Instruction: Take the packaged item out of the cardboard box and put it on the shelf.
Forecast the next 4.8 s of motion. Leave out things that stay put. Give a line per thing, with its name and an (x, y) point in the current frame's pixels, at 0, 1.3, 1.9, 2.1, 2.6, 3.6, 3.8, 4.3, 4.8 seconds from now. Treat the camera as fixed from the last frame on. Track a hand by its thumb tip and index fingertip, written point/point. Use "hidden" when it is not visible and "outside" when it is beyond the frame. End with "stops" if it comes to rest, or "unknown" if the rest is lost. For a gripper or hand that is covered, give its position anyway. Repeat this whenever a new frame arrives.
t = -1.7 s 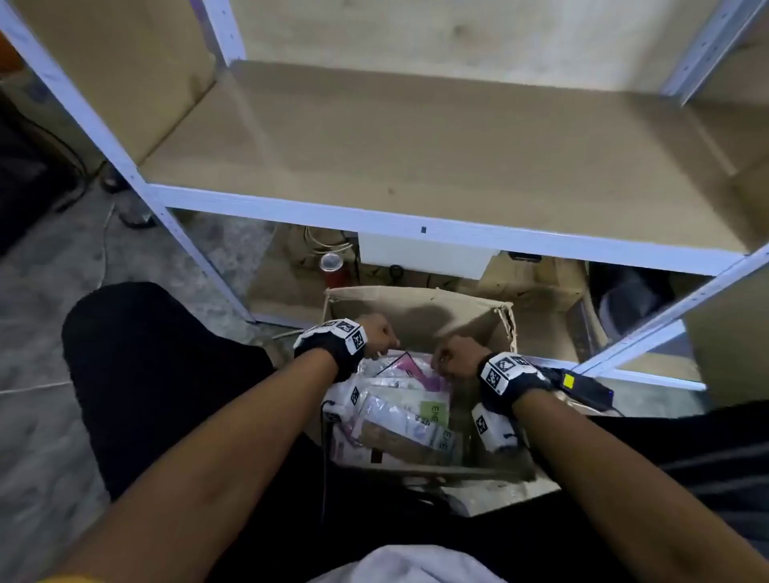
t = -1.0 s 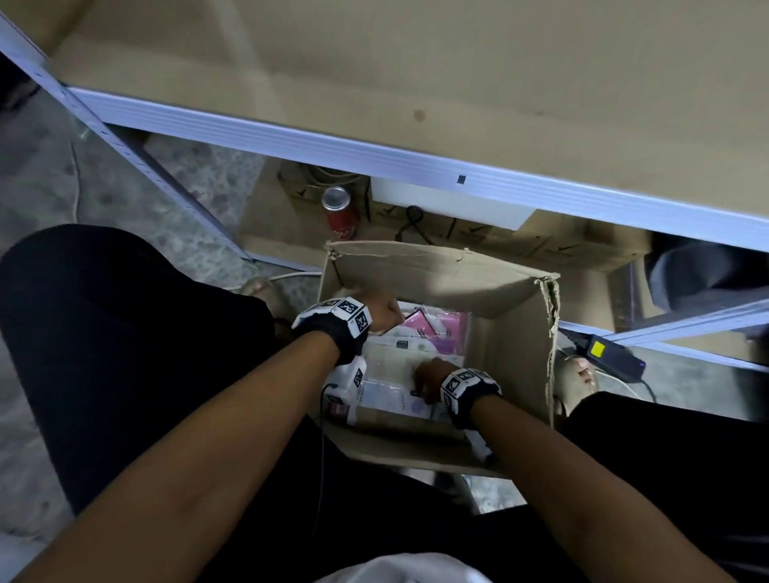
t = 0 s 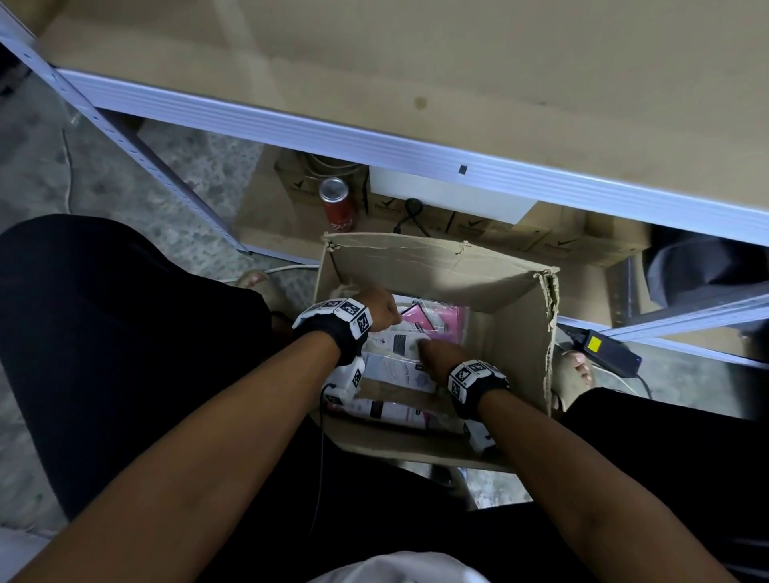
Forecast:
white and purple packet bunch: (412, 327) (412, 337) (409, 304) (417, 268) (370, 47) outside outside outside outside
beige insole packets with teal label: (396, 379) (413, 387) (430, 349) (459, 330) (562, 93) outside outside stops
left hand: (400, 314)/(394, 319) (387, 334)/(386, 322) (404, 289)/(410, 294) (429, 257)/(424, 250) outside outside outside outside/(306, 1) (400, 294)/(395, 314)
right hand: (425, 363)/(421, 349) (446, 370)/(447, 366) (474, 317)/(470, 320) (513, 283)/(504, 285) (648, 97)/(645, 88) outside outside (478, 64)/(467, 62) (477, 325)/(467, 330)

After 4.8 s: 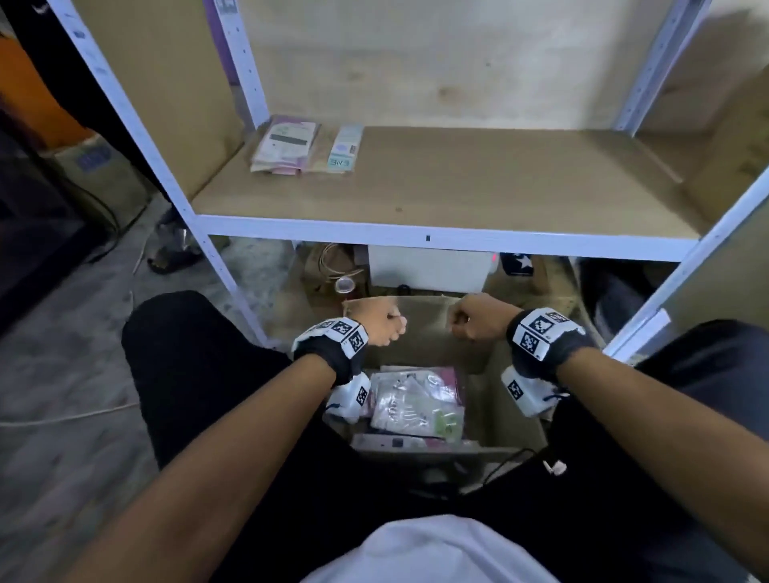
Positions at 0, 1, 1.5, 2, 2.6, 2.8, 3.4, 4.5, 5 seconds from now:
pink and white packet bunch: hidden (419, 359) (419, 359) (419, 359) (424, 369) (424, 373) (424, 412) (416, 380) (409, 308)
pink and white packet bunch: (408, 444) (403, 460) (414, 422) (423, 429) (440, 454) (437, 457) (437, 461) (441, 426) (452, 344)
left hand: (402, 320)/(401, 333) (395, 381)/(392, 386) (385, 385)/(378, 385) (397, 373)/(389, 380) (418, 388)/(422, 380) (407, 386)/(410, 386) (414, 433)/(416, 429) (407, 387)/(409, 378) (402, 290)/(402, 288)
right hand: (457, 329)/(452, 335) (419, 441)/(409, 431) (436, 403)/(431, 396) (443, 414)/(439, 410) (462, 431)/(458, 425) (464, 430)/(457, 426) (461, 440)/(453, 434) (460, 402)/(454, 396) (470, 304)/(473, 308)

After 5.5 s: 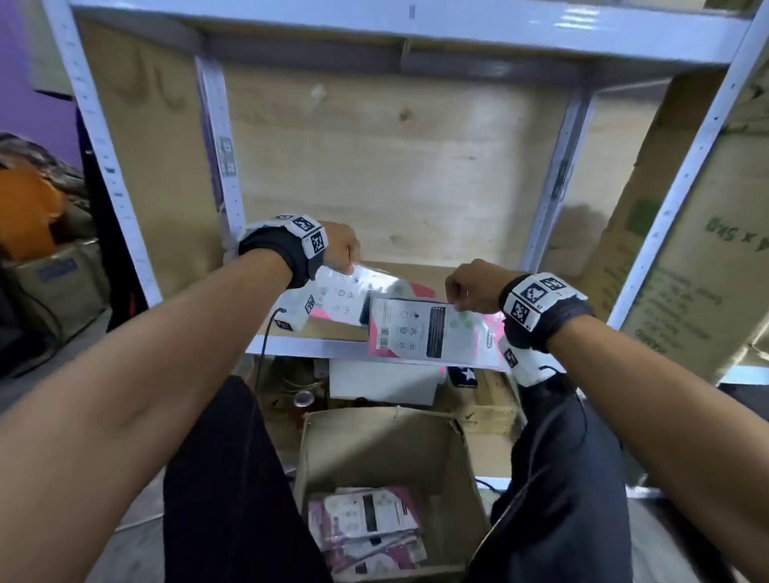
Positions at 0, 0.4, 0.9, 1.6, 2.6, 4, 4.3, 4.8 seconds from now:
pink and white packet bunch: (358, 296) (320, 252) (269, 252) (263, 257) (265, 265) stops
pink and white packet bunch: (435, 333) (404, 279) (322, 257) (299, 265) stops
pink and white packet bunch: (367, 513) (367, 513) (367, 513) (367, 513) (367, 513) (362, 516) (361, 516) (374, 534)
left hand: (350, 269)/(350, 268) (295, 249)/(292, 250) (248, 257)/(244, 259) (256, 259)/(252, 256) (365, 447)/(372, 460) (342, 497)/(340, 505) (343, 501)/(338, 508) (340, 490)/(338, 501)
right hand: (460, 303)/(454, 303) (429, 273)/(431, 273) (340, 264)/(343, 262) (322, 270)/(323, 264) (413, 452)/(411, 457) (376, 488)/(367, 486) (378, 492)/(375, 492) (391, 511)/(390, 513)

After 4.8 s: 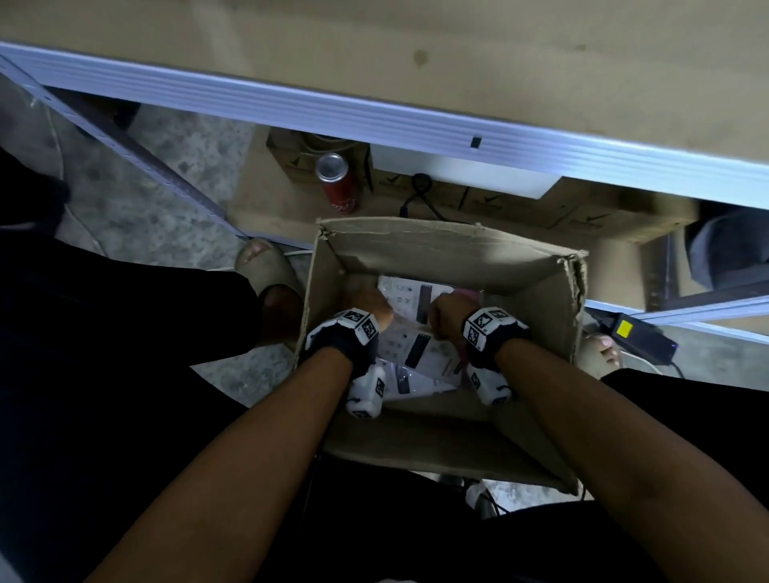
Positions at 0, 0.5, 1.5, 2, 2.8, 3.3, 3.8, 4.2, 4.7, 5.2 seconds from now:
pink and white packet bunch: (415, 298) (433, 307) (425, 331) (413, 324) (455, 137) outside outside outside outside outside
pink and white packet bunch: (418, 350) (417, 369) (418, 382) (416, 361) (588, 320) outside outside outside outside outside
left hand: (381, 303)/(378, 310) (414, 306)/(424, 277) (401, 320)/(399, 310) (410, 312)/(408, 303) (483, 54)/(483, 38) unknown
right hand: (442, 332)/(440, 331) (452, 367)/(450, 366) (458, 375)/(454, 372) (460, 336)/(456, 335) (702, 235)/(684, 202) outside outside outside outside (502, 154)/(492, 168)

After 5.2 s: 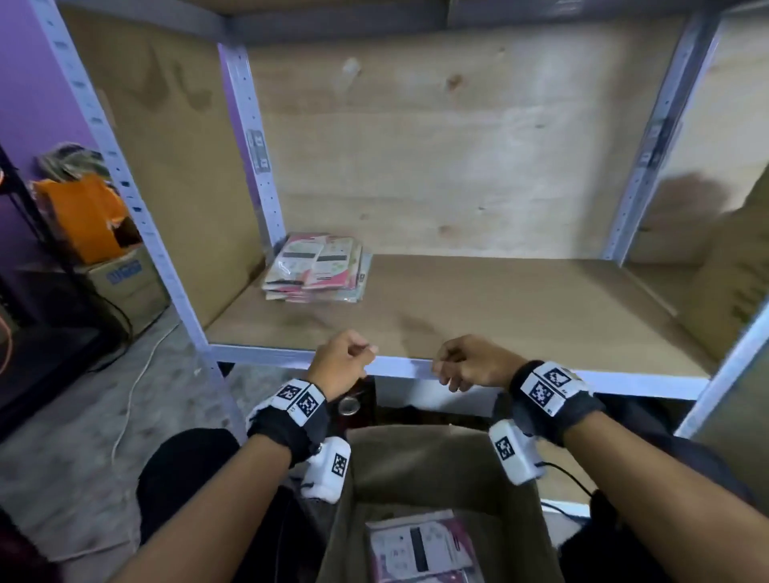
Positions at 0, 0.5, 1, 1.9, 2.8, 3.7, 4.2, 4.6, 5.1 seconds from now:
white packets with green label: hidden hidden hidden hidden hidden (434, 549) (441, 557) (442, 572) (432, 533)
pink and white insole packet: (418, 547) (418, 547) (418, 547) outside (428, 573) outside outside outside outside
left hand: (374, 349)/(368, 352) (406, 468)/(407, 484) (398, 509)/(394, 517) (403, 502)/(395, 517) (406, 524)/(398, 527) (407, 544)/(406, 502) (409, 545)/(412, 534) (422, 572)/(414, 563) (411, 545)/(403, 535)
right hand: (443, 370)/(440, 375) (463, 477)/(459, 485) (441, 558)/(433, 557) outside (444, 549)/(440, 534) outside outside outside (464, 570)/(461, 562)

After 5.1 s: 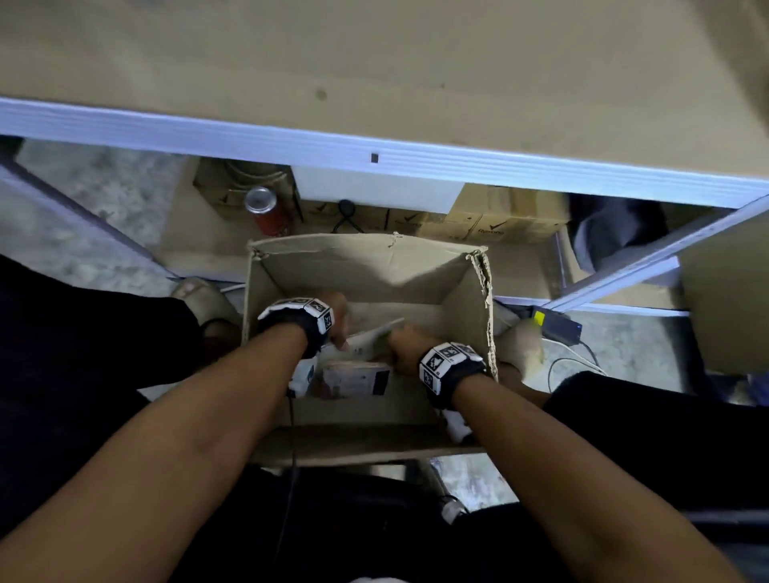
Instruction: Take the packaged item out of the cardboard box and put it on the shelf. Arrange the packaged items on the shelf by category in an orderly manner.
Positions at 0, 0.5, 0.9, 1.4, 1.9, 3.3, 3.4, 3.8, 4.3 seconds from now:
white packets with green label: (367, 339) (353, 290) (359, 166) outside outside outside outside outside outside
pink and white insole packet: (358, 380) (393, 343) (438, 273) outside (455, 13) outside outside outside outside
left hand: (344, 349)/(336, 340) (324, 315)/(317, 294) (319, 218)/(297, 147) outside outside outside outside outside outside
right hand: (398, 366)/(396, 357) (422, 322)/(423, 302) (498, 228)/(490, 191) outside outside outside outside outside outside

